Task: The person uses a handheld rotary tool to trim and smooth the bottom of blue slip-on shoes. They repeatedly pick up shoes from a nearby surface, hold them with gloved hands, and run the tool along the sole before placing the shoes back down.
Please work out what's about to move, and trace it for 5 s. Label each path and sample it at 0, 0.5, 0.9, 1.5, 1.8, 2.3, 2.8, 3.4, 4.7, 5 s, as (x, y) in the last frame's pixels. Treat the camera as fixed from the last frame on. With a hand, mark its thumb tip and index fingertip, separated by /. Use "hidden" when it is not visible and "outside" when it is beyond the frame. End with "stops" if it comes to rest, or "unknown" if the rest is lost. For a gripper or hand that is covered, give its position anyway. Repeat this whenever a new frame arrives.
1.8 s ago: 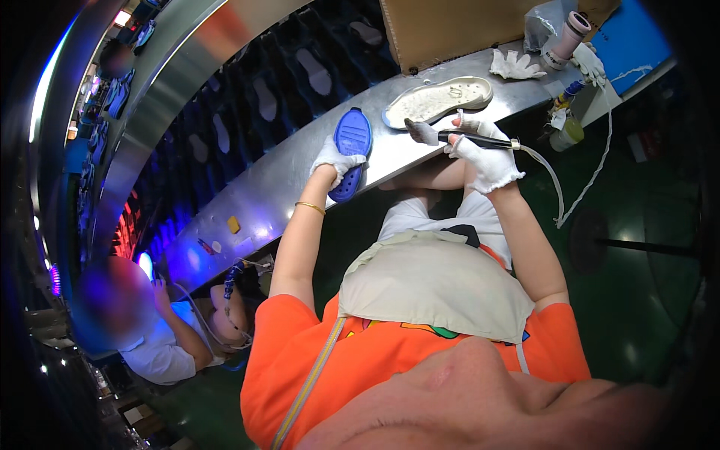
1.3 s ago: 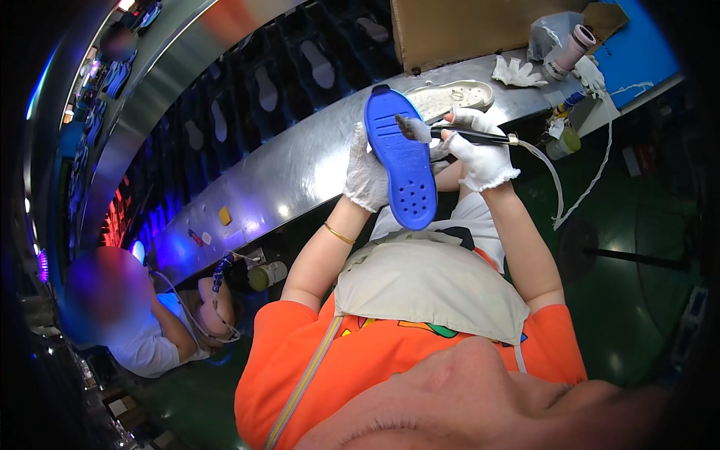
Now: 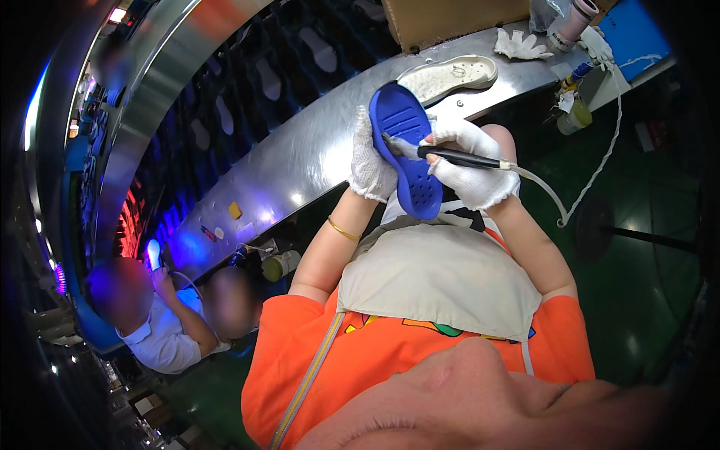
blue shoe sole: (406, 151) (421, 164) (375, 110) (355, 78) (379, 81) (386, 91) (356, 79) (400, 139) (381, 94) (368, 85)
black-handled brush tool with hose: (450, 155) (464, 179) (442, 162) (436, 139) (438, 132) (429, 137) (440, 126) (457, 107) (447, 129) (433, 140)
left hand: (356, 110)/(403, 104) (380, 143)/(432, 147) (322, 118)/(394, 91) (292, 102)/(382, 59) (326, 80)/(401, 64) (371, 56)/(400, 77) (332, 52)/(367, 60) (370, 112)/(411, 103) (340, 103)/(381, 86) (321, 98)/(367, 76)
right hand: (432, 164)/(428, 143) (451, 182)/(452, 173) (427, 170)/(428, 160) (421, 147)/(421, 138) (423, 141)/(422, 132) (419, 152)/(414, 146) (431, 141)/(425, 137) (438, 107)/(441, 92) (427, 133)/(427, 120) (418, 145)/(416, 135)

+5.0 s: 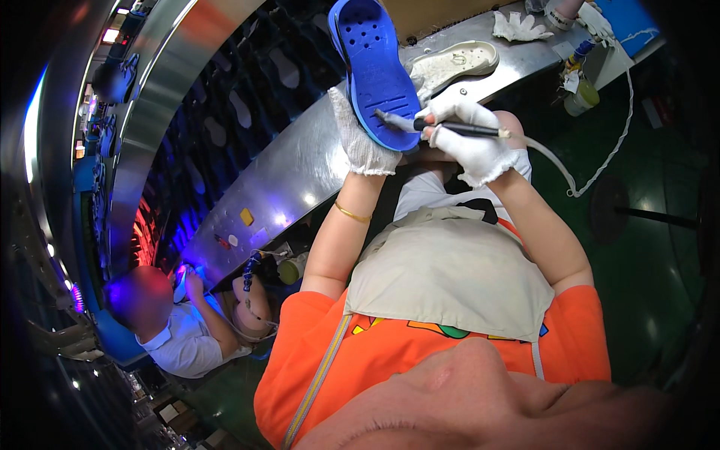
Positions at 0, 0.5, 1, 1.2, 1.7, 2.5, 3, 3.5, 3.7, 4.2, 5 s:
blue shoe sole: (376, 77) (379, 73) (382, 69) (402, 75) (415, 94) (381, 79) (389, 92) (393, 95) (401, 97) (377, 81) (180, 58)
black-handled brush tool with hose: (446, 127) (444, 133) (441, 132) (431, 138) (438, 122) (434, 134) (427, 142) (441, 97) (449, 55) (442, 89) (480, 88)
left hand: (330, 92)/(373, 68) (321, 80)/(382, 57) (324, 64)/(387, 52) (356, 57)/(404, 62) (396, 69)/(419, 89) (337, 78)/(387, 66) (354, 95)/(389, 84) (375, 94)/(400, 81) (366, 92)/(409, 78) (337, 79)/(385, 69) (153, 16)/(130, 16)
right hand: (431, 133)/(428, 123) (431, 144)/(428, 136) (432, 146)/(428, 134) (421, 149)/(415, 144) (427, 145)/(427, 135) (415, 143)/(413, 138) (408, 150)/(406, 141) (419, 102)/(418, 92) (425, 62)/(425, 50) (428, 103)/(427, 87) (460, 97)/(464, 86)

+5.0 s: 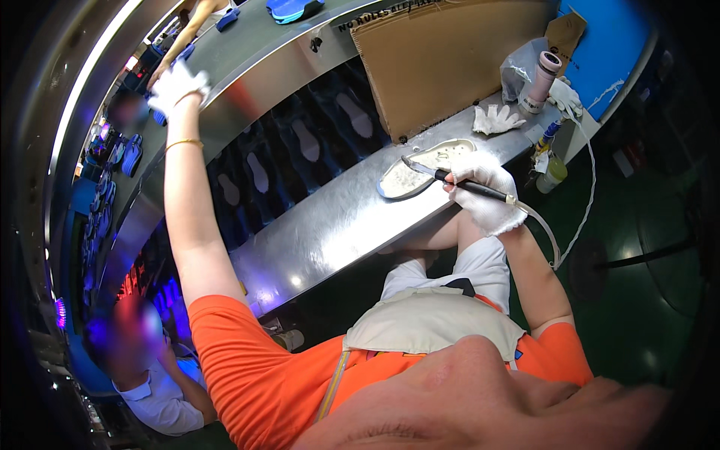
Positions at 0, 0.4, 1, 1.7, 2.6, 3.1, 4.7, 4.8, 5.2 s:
blue shoe sole: (221, 126) (169, 114) hidden hidden hidden hidden hidden hidden hidden
blue shoe sole: (132, 154) (158, 138) (230, 103) (411, 229) (406, 253) (368, 204) (379, 199) (378, 199) (349, 177)
black-handled brush tool with hose: (464, 183) (449, 193) (465, 189) (436, 204) (449, 254) (428, 247) (426, 226) (426, 225) (429, 213)
left hand: (198, 72)/(177, 62) (147, 96)/(145, 106) (237, 120)/(229, 91) (366, 203)/(403, 185) (366, 230)/(414, 225) (328, 210)/(387, 183) (374, 164)/(390, 181) (374, 164)/(390, 180) (311, 158)/(349, 154)
right hand: (449, 192)/(452, 184) (437, 200)/(436, 195) (456, 192)/(455, 174) (422, 208)/(425, 179) (437, 260)/(436, 247) (415, 252)/(417, 244) (420, 238)/(415, 234) (421, 236)/(416, 232) (424, 229)/(421, 218)

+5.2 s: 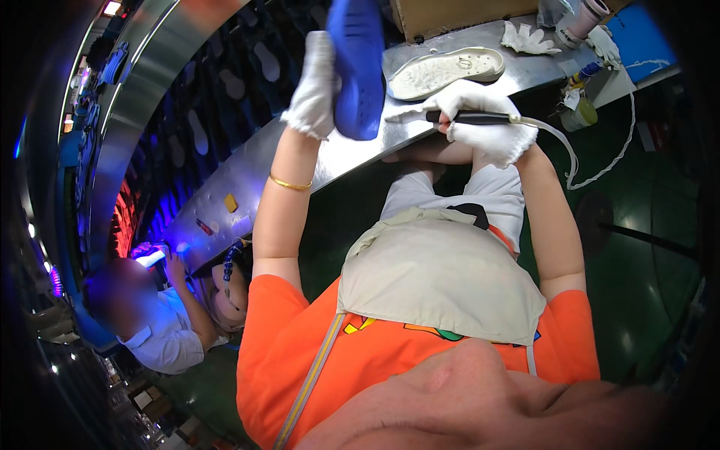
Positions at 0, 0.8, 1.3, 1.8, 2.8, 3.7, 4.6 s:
blue shoe sole: (358, 63) (409, 126) (389, 109) (395, 87) (386, 67) (423, 99) (391, 83)
black-handled brush tool with hose: (457, 117) (460, 129) (447, 142) (468, 115) (443, 142) (453, 131) (457, 124)
left hand: (310, 38)/(359, 38) (365, 95)/(413, 88) (340, 86)/(393, 73) (348, 91)/(396, 72) (327, 64)/(397, 52) (406, 70)/(425, 83) (349, 78)/(402, 71)
right hand: (449, 135)/(447, 121) (440, 132)/(440, 112) (425, 153)/(425, 132) (447, 121)/(446, 108) (429, 155)/(429, 149) (437, 158)/(433, 144) (434, 143)/(429, 138)

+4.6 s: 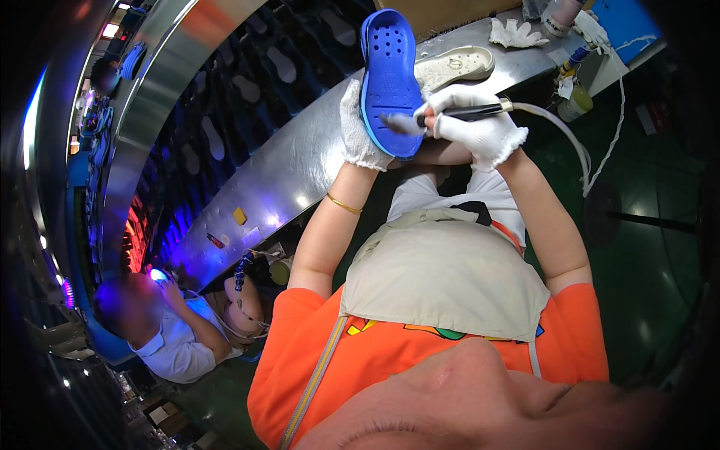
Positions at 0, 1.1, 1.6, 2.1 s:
blue shoe sole: (390, 84) (421, 106) (411, 102) (383, 90)
black-handled brush tool with hose: (452, 114) (481, 103) (464, 88) (480, 123)
left hand: (352, 81)/(399, 73) (388, 102)/(423, 85) (375, 92)/(419, 79) (346, 81)/(390, 73)
right hand: (433, 133)/(429, 128) (455, 102)/(457, 89) (445, 92)/(444, 83) (467, 124)/(464, 119)

